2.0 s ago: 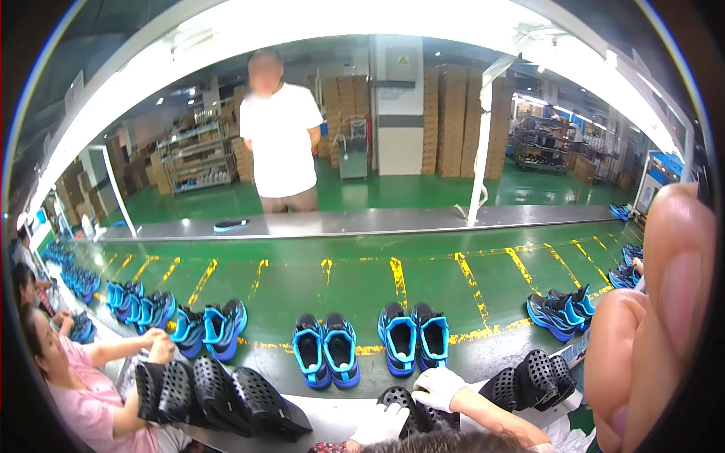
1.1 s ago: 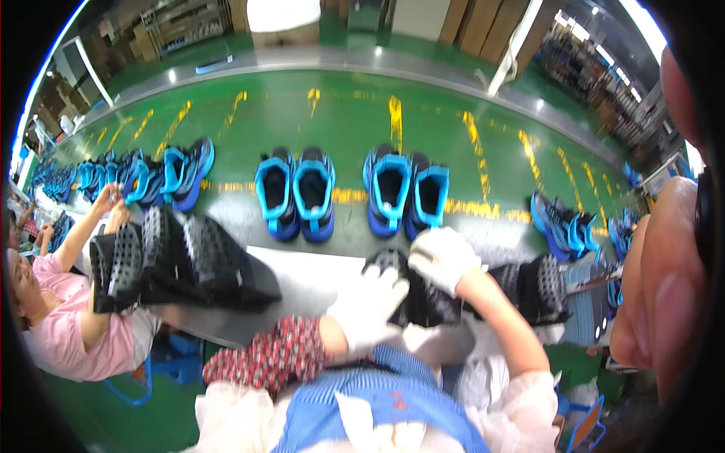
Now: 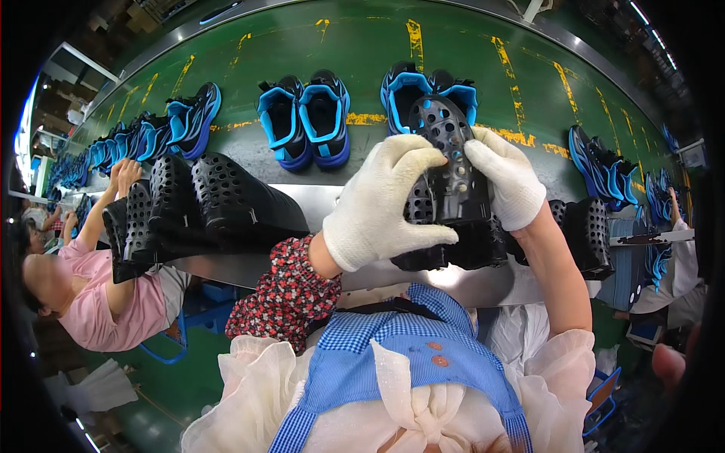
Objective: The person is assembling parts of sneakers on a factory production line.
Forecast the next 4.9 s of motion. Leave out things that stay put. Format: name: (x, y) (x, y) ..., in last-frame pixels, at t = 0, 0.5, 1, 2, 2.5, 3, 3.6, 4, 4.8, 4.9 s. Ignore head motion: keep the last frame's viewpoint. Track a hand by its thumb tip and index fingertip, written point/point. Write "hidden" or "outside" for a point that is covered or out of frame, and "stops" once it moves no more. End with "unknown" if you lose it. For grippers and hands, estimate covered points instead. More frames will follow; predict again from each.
black perforated shoe insert: (453, 161) (434, 167) (403, 137) (415, 118) (427, 124) (417, 130) hidden hidden hidden hidden
black perforated shoe insert: hidden hidden (506, 223) (506, 223) (506, 223) (506, 223) (506, 223) (506, 223) (534, 228) (536, 229)
black and blue sneaker: (406, 96) (406, 96) (406, 96) (400, 110) (417, 135) (411, 136) (394, 116) (394, 115) (392, 105) (392, 104)
left hand: (444, 225)/(441, 158) (405, 106)/(449, 92) (377, 73)/(380, 79) (437, 163)/(426, 161) (419, 101)/(406, 83) (401, 85)/(396, 84) (425, 166)/(416, 167) (423, 167)/(413, 161) (429, 147)/(418, 121) (433, 148)/(424, 122)
right hand: (474, 143)/(453, 137) (469, 137)/(442, 138) (414, 179)/(446, 153) (434, 127)/(440, 126) (441, 136)/(458, 136) (433, 138)/(449, 135) (402, 139)/(408, 135) (390, 130)/(395, 126) (537, 281)/(550, 241) (538, 282)/(550, 243)

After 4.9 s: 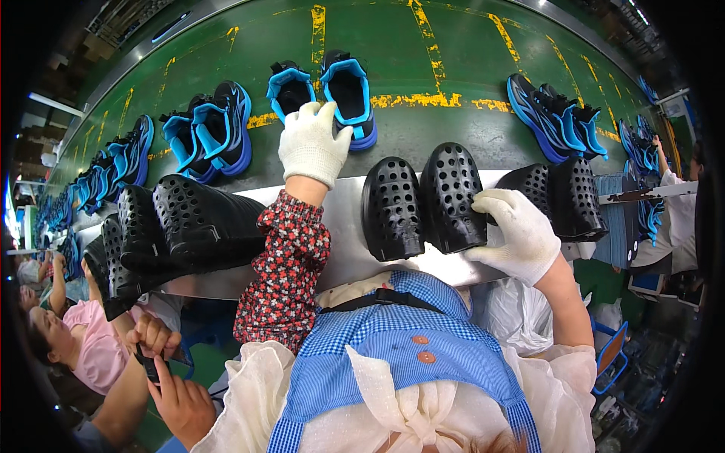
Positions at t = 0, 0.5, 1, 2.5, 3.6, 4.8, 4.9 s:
black perforated shoe insert: (455, 197) (406, 142) (352, 91) (514, 107) (497, 169) (506, 167) (505, 166)
black and blue sneaker: (292, 96) (280, 106) stops
left hand: (345, 129)/(331, 105) (362, 110)/(408, 102) (368, 92)/(376, 76) (289, 325)/(287, 324) (269, 305)/(270, 299) (377, 247)/(378, 240) (384, 238)/(386, 231)
right hand: (476, 252)/(482, 209) (465, 222)/(461, 153) (413, 120)/(414, 84) (523, 136)/(524, 118) (495, 205)/(511, 201) (500, 202)/(515, 201) (500, 202)/(515, 201)

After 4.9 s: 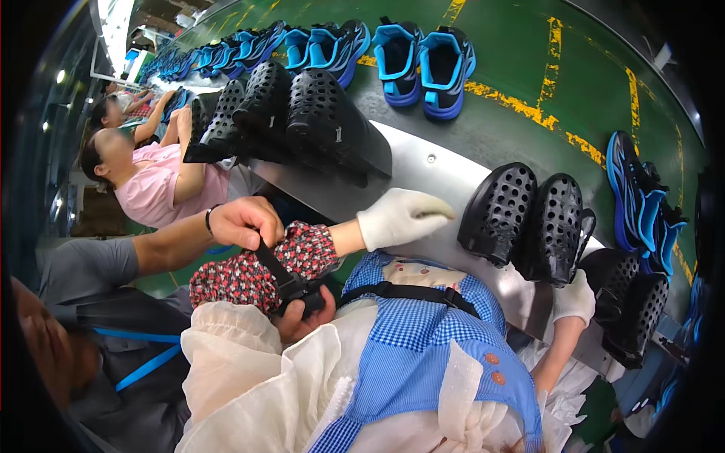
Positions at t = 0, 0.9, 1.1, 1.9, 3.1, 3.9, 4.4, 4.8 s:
black perforated shoe insert: (583, 238) (585, 243) (592, 240) hidden (609, 254) (567, 149) (551, 135) (537, 131)
black and blue sneaker: (446, 71) (446, 71) (446, 71) (446, 71) (519, 86) (587, 113) stops
left hand: (432, 221)/(440, 218) (491, 181)/(499, 189) (493, 177)/(502, 184) (497, 133)/(505, 135) (530, 125)/(522, 120) (544, 108)/(569, 125) (554, 117)/(574, 114) (540, 112)/(558, 112)
right hand: (559, 271)/(572, 281) (562, 273)/(572, 285) (561, 273)/(575, 281) (570, 275)/(581, 279) (587, 273)/(594, 283) (562, 204)/(584, 209) (621, 422)/(617, 426) (591, 451)/(593, 452)

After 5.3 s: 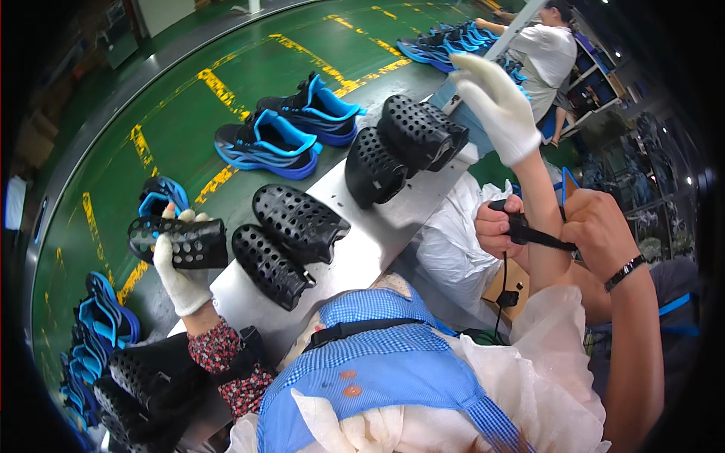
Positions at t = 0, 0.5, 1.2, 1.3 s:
black perforated shoe insert: (178, 242) (178, 239) (175, 243) (187, 209)
right hand: (462, 88)/(457, 63) (327, 134)/(330, 128) (574, 256)/(584, 235) (595, 297)/(614, 272)

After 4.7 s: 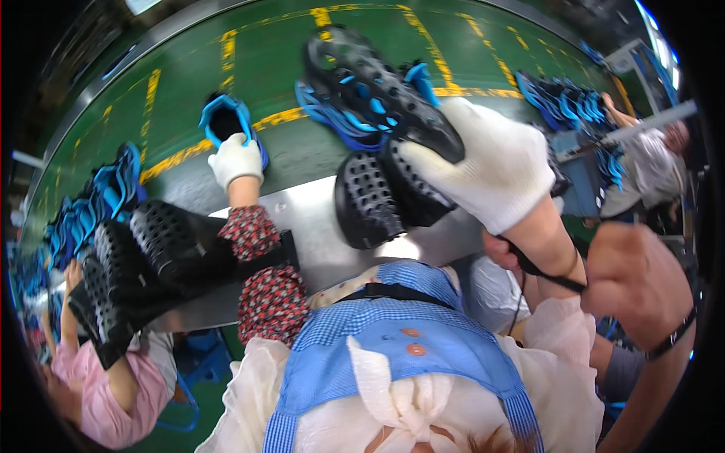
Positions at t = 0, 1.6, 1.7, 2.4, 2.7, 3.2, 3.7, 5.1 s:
black perforated shoe insert: (383, 93) (500, 91) (497, 89) (508, 102) (514, 111) (508, 110) (515, 119) (516, 115)
black and blue sneaker: (232, 130) (243, 135) (241, 136) (281, 111) (282, 116) (278, 114) (274, 114) (259, 118)
left hand: (255, 140)/(250, 141) (271, 142)/(259, 134) (269, 144)/(258, 136) (320, 136)/(303, 120) (321, 143)/(300, 131) (314, 140)/(301, 138) (315, 140)/(301, 138) (297, 141)/(281, 136)
right hand: (414, 143)/(457, 132) (513, 120)/(517, 124) (510, 119)/(514, 120) (525, 120)/(535, 124) (529, 128)/(539, 133) (527, 128)/(540, 133) (533, 139)/(544, 138) (533, 137)/(543, 138)

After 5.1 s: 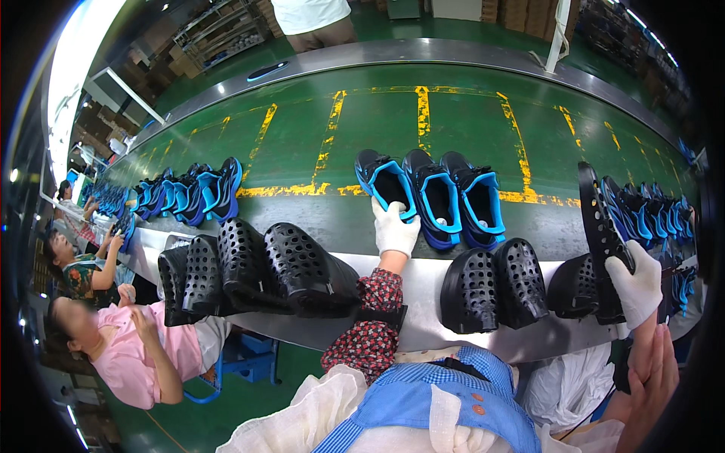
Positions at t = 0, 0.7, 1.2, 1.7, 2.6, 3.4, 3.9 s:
black perforated shoe insert: (604, 238) (584, 237) (562, 219) (502, 195) (481, 202) (487, 201) (480, 206)
black and blue sneaker: (387, 186) (378, 185) (420, 180) (445, 185) (436, 183) (445, 190) (438, 195)
left hand: (416, 218)/(403, 208) (408, 216)/(395, 208) (449, 217)/(439, 214) (463, 232)/(458, 217) (460, 228)/(454, 214) (404, 310)/(405, 311) (389, 315)/(407, 315)
right hand: (613, 261)/(621, 262) (590, 270)/(603, 269) (574, 255)/(590, 252) (519, 211)/(540, 213) (493, 212)/(517, 211) (495, 213)/(515, 214) (494, 212)/(513, 216)

